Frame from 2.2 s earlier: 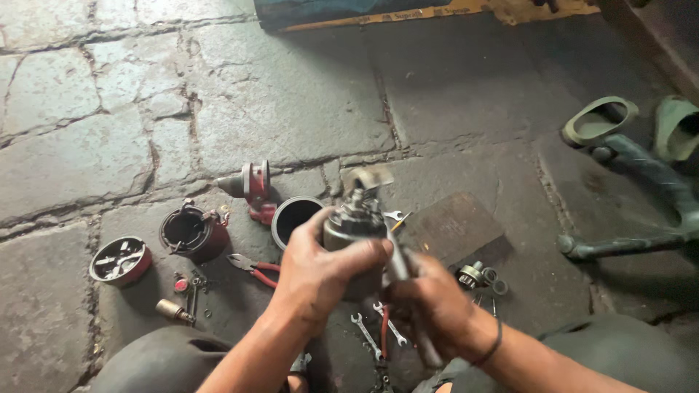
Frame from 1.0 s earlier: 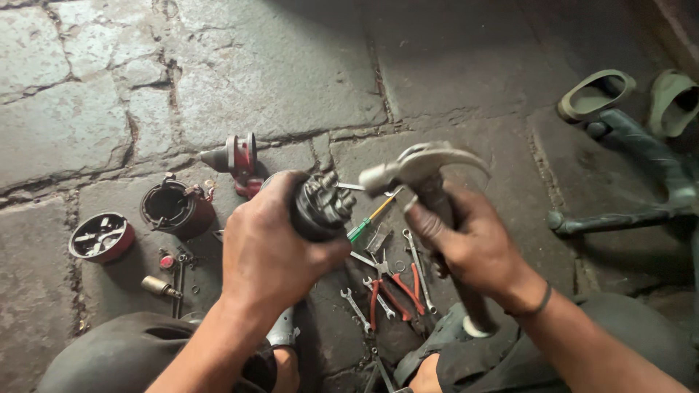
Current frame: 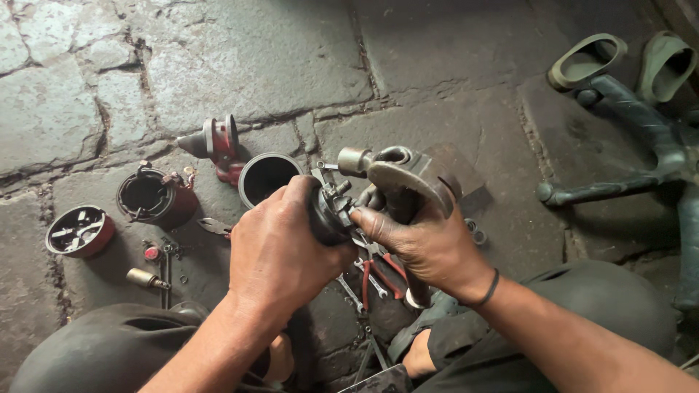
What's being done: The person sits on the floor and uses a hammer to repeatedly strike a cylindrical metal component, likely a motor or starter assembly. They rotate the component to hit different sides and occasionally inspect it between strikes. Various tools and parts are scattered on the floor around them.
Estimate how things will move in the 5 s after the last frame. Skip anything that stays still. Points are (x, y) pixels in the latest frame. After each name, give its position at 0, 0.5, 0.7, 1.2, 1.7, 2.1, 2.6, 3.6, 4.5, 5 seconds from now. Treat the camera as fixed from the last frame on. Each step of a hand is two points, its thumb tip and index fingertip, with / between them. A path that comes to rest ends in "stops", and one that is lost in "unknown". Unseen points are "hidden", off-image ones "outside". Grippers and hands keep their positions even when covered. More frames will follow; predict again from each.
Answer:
dark cylindrical starter solenoid: (324, 216) (326, 214) (327, 216) (329, 219) (328, 219) (329, 221) (328, 221) (326, 224) (338, 236) (309, 228)
metal claw hammer: (404, 210) (405, 212) (402, 213) (404, 215) (402, 214) (401, 213) (400, 214) (450, 195) (422, 205) (420, 225)
left hand: (347, 243)/(315, 192) (348, 244)/(314, 190) (351, 245)/(315, 192) (348, 247)/(317, 196) (350, 246)/(316, 201) (349, 251)/(316, 208) (346, 252)/(317, 198) (358, 251)/(340, 205) (354, 256)/(369, 219) (331, 232)/(322, 203)
right hand: (356, 217)/(363, 175) (364, 224)/(367, 177) (357, 217)/(357, 182) (361, 216)/(362, 185) (362, 215)/(359, 183) (359, 216)/(359, 183) (363, 221)/(360, 184) (446, 154)/(431, 168) (381, 215)/(390, 195) (402, 196)/(390, 166)

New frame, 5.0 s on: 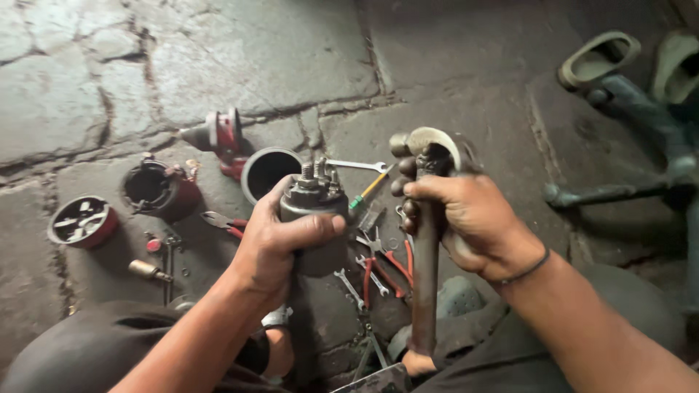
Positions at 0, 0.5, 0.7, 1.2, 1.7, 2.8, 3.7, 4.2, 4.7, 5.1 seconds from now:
dark cylindrical starter solenoid: (315, 218) (278, 215) (280, 231) (281, 227) (291, 225) (295, 216) stops
metal claw hammer: (428, 218) (387, 247) (393, 246) (392, 243) (377, 248) (325, 207) stops
left hand: (337, 223)/(329, 192) (303, 209)/(263, 204) (282, 213)/(266, 213) (297, 212)/(276, 215) (307, 209)/(292, 216) (310, 203)/(303, 214) (313, 203)/(300, 215) (312, 203)/(297, 218) stops
right hand: (410, 188)/(400, 157) (360, 222)/(365, 222) (365, 220)/(369, 220) (370, 226)/(375, 225) (358, 233)/(358, 211) (318, 210)/(324, 199) (319, 206)/(326, 194) (320, 209)/(327, 197) (319, 207)/(325, 192) (316, 207)/(326, 198)

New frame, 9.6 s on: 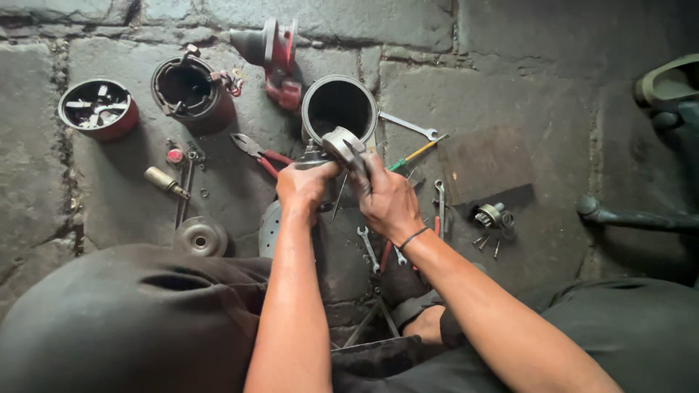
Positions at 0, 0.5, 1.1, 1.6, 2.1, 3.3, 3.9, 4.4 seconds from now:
dark cylindrical starter solenoid: (313, 171) (313, 167) (361, 102) (441, 192) (461, 222) (461, 254) (466, 260) (471, 259)
metal claw hammer: (359, 171) (372, 157) (644, 199) (604, 227) (556, 235) (571, 233) (576, 234) (585, 230)
left hand: (337, 165)/(321, 166) (335, 163)/(318, 163) (406, 137)/(372, 87) (448, 250)/(427, 154) (472, 274)/(448, 201) (503, 309)/(477, 249) (505, 312)/(485, 266) (504, 305)/(486, 267)
right hand: (354, 171)/(360, 156) (366, 156)/(374, 151) (656, 131)/(627, 140) (593, 183)/(578, 156) (528, 208)/(513, 183) (515, 245)/(499, 211) (525, 247)/(498, 207) (548, 244)/(509, 203)

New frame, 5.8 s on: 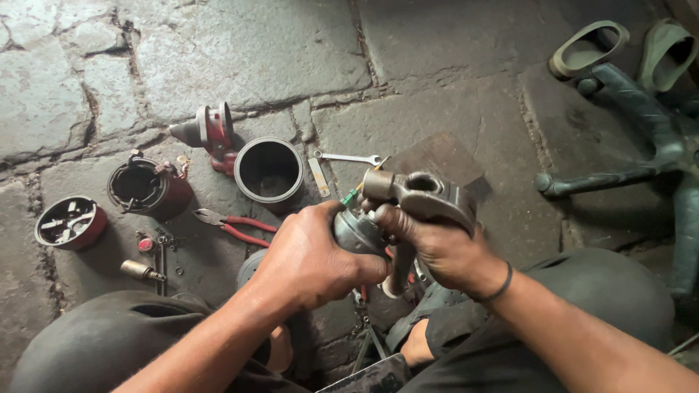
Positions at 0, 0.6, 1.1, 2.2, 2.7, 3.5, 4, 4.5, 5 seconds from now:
dark cylindrical starter solenoid: (354, 238) (314, 217) (302, 219) (305, 220) (301, 224) (300, 220) (299, 217) stops
metal claw hammer: (413, 221) (439, 199) (387, 207) (330, 206) (325, 203) stops
left hand: (379, 268)/(359, 245) (328, 209)/(306, 204) (309, 204)/(308, 207) (310, 205)/(313, 208) (297, 204)/(311, 208) (305, 202)/(309, 210) (305, 203)/(305, 210) (305, 205)/(298, 209) (308, 205)/(288, 211)
right hand: (384, 217)/(373, 200) (414, 178)/(400, 168) (376, 214)/(381, 213) (329, 211)/(338, 222) (324, 211)/(341, 220) (326, 206)/(343, 209) stops

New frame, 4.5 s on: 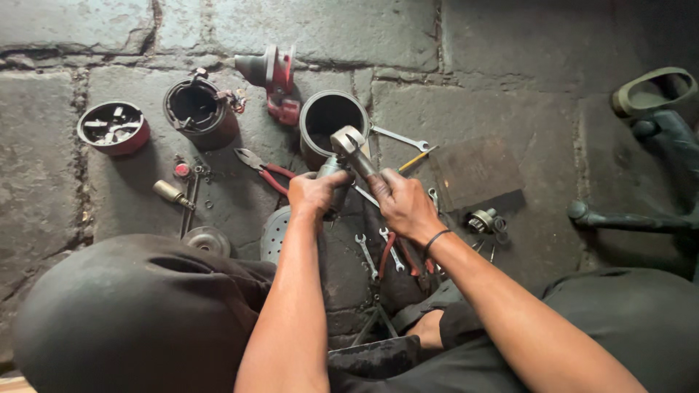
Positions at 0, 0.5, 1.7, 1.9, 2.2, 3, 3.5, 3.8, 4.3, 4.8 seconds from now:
dark cylindrical starter solenoid: (333, 183) (332, 180) (315, 181) (310, 182) (300, 175) (301, 163) stops
metal claw hammer: (369, 174) (372, 175) (375, 162) (377, 162) (373, 165) (359, 173) (348, 167) (345, 163) (347, 160) (351, 157)
left hand: (346, 175)/(333, 177) (349, 176)/(323, 176) (331, 176)/(311, 173) (320, 173)/(305, 170) (328, 180)/(302, 180) (317, 179)/(284, 148) (318, 179)/(284, 162) stops
right hand: (370, 178)/(383, 188) (370, 179)/(384, 187) (377, 167)/(383, 179) (379, 165)/(382, 181) (376, 169)/(382, 181) (358, 178)/(371, 192) (347, 173)/(357, 177) (347, 170)/(358, 175) (349, 166)/(362, 174) (352, 163)/(363, 177)

